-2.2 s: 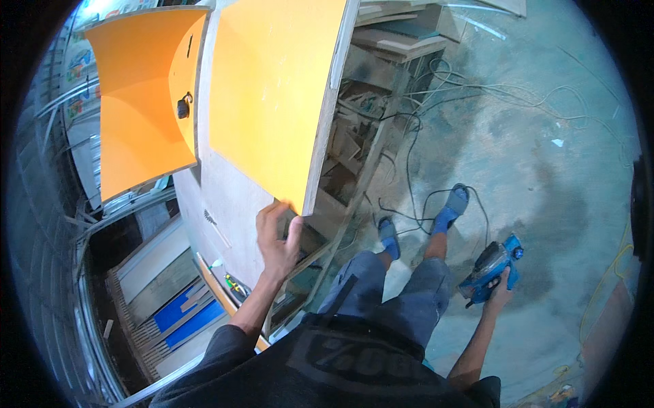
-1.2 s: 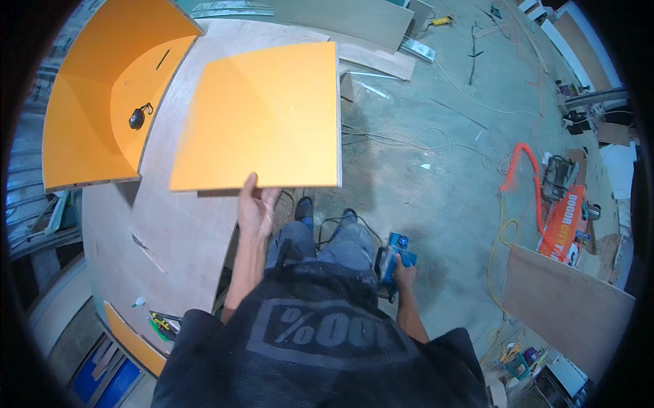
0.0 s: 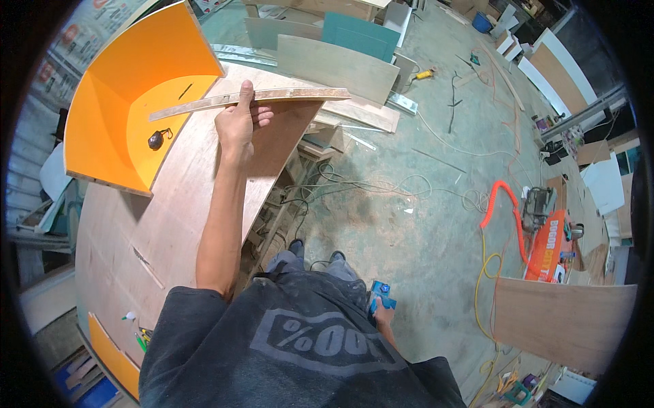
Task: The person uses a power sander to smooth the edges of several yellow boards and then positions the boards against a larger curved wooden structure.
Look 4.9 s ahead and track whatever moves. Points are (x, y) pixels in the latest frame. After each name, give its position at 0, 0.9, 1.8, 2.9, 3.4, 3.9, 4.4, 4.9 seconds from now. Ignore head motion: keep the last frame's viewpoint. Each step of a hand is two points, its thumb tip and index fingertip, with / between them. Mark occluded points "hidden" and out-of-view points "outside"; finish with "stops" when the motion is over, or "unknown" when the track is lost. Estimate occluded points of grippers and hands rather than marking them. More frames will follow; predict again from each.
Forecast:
flat yellow board: (250, 98) (258, 126) (274, 144) (248, 114) (262, 131) (268, 151) (266, 167) (261, 181)
blue power planer: (380, 298) hidden (378, 263) (376, 307) (362, 318) (350, 282) (306, 264) (300, 261)
left hand: (250, 81)/(260, 101) (279, 123)/(276, 120) (311, 161)/(317, 160) (222, 5)/(221, 13) (305, 68)/(274, 67) (298, 90)/(291, 83) (312, 102)/(298, 87) (311, 104)/(295, 92)
right hand: (377, 297)/(379, 302) (390, 282)/(396, 285) (394, 287)/(401, 290) (374, 310)/(377, 315) (369, 313)/(367, 321) (363, 287)/(358, 297) (339, 279)/(321, 281) (317, 280)/(313, 289)

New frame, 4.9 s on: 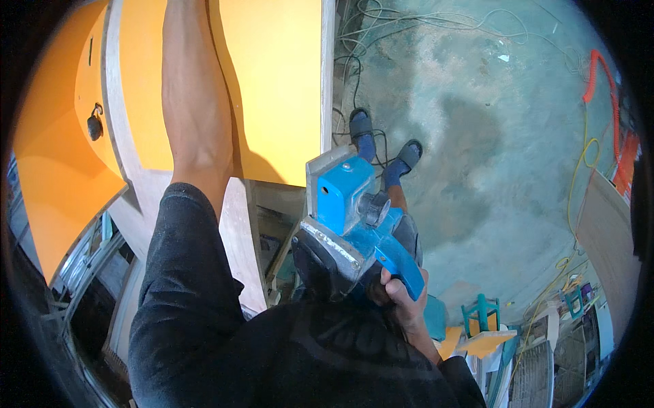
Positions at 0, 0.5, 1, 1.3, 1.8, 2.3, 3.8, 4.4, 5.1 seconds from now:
flat yellow board: (240, 80) (234, 69) (247, 36) (236, 19) (228, 4) outside (245, 78) (241, 66) (238, 27)
blue power planer: (356, 226) (356, 202) (371, 142) (375, 87) outside outside (358, 219) (363, 176) (378, 69)
right hand: (389, 283)/(384, 278) (398, 259)/(388, 256) (432, 188)/(408, 198) (456, 117)/(428, 137) (477, 1)/(450, 15) unknown

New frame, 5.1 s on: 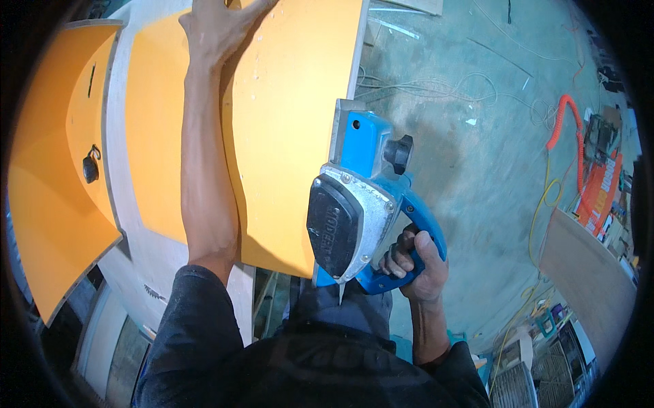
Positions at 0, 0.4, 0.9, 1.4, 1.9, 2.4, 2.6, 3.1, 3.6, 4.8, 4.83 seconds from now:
flat yellow board: (245, 128) (241, 116) (238, 115) (245, 113) (241, 117) (265, 155) (268, 163) (277, 163) (254, 175) (276, 118) (276, 116)
blue power planer: (366, 204) (384, 134) (399, 60) (423, 10) (433, 229) (428, 263) (426, 259) (426, 261) (362, 296) (380, 235) (381, 230)
left hand: outside/(235, 1) (278, 1)/outside (281, 5)/outside outside outside outside outside outside outside outside outside
right hand: (428, 232)/(405, 240) (463, 154)/(436, 167) (483, 68)/(460, 75) (495, 10)/(476, 19) (469, 231)/(458, 235) (452, 265)/(443, 269) (448, 259)/(439, 262) (453, 264)/(443, 267) (407, 325)/(388, 319) (422, 268)/(410, 267) (424, 264)/(412, 263)

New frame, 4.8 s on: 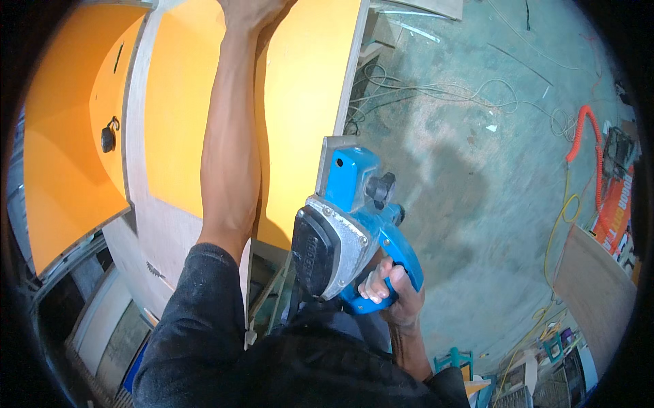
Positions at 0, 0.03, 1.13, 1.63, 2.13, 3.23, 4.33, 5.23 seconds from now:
flat yellow board: (261, 107) (261, 106) (259, 104) (259, 106) (234, 102) (235, 111) stops
blue power planer: (353, 230) (354, 224) (388, 22) outside (513, 199) (456, 318) (218, 328) (201, 319)
left hand: outside outside outside outside outside (428, 310)/(409, 297) (190, 319)/(194, 317) (154, 286)/(162, 281)
right hand: (393, 270)/(383, 268) (396, 266)/(385, 264) (474, 59)/(449, 70) (482, 0)/(462, 4) (542, 207)/(531, 212) (444, 350)/(463, 326) (211, 354)/(216, 340) (221, 325)/(221, 311)

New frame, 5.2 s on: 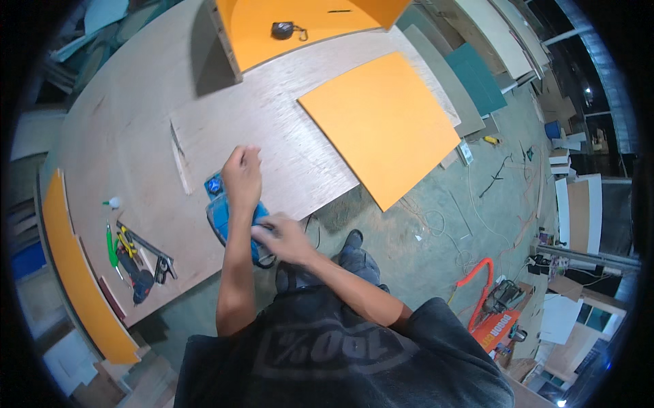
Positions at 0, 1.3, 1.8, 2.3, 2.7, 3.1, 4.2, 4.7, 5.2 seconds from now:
flat yellow board: (382, 124) (400, 44) outside outside outside outside outside outside outside
blue power planer: (233, 216) (238, 195) stops
left hand: (253, 148)/(257, 154) (263, 26)/(263, 34) unknown
right hand: (260, 233)/(261, 222) (464, 77)/(441, 71) outside outside outside outside outside outside/(299, 4) outside

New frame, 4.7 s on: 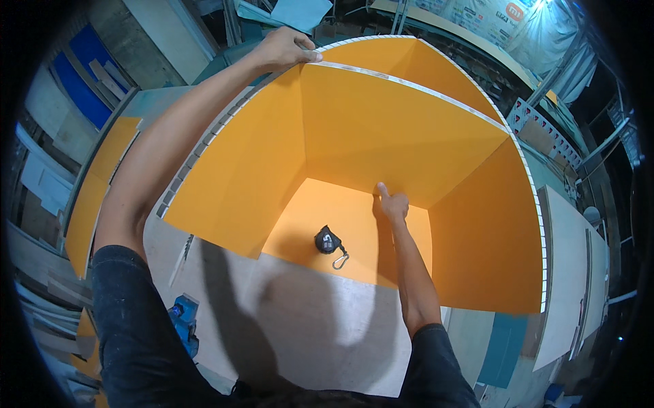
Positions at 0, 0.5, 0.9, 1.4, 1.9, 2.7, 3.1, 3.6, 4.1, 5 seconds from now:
flat yellow board: (383, 131) (392, 137) (392, 139) (394, 144) (399, 139) (406, 154) (400, 142) stops
curved yellow wooden structure: (363, 196) (363, 196) (363, 196) (363, 196) (363, 196) (363, 196) (366, 194) (370, 190) (359, 192) (360, 218)
left hand: (320, 58)/(311, 51) (321, 47)/(308, 41) (330, 78)/(320, 61) (337, 85)/(338, 58) (397, 94)/(381, 66) (387, 102)/(390, 65) (227, 116)/(195, 105) (317, 102)/(294, 55) (315, 67)/(312, 52) (318, 73)/(317, 63)
right hand: (380, 185)/(393, 199) (373, 186)/(386, 181) (363, 188)/(373, 194) (364, 188)/(371, 192) (365, 189)/(364, 191) (432, 294)/(429, 297) (438, 295)/(441, 292) (437, 290)/(438, 288) (437, 288)/(437, 287) (424, 309)/(427, 306)

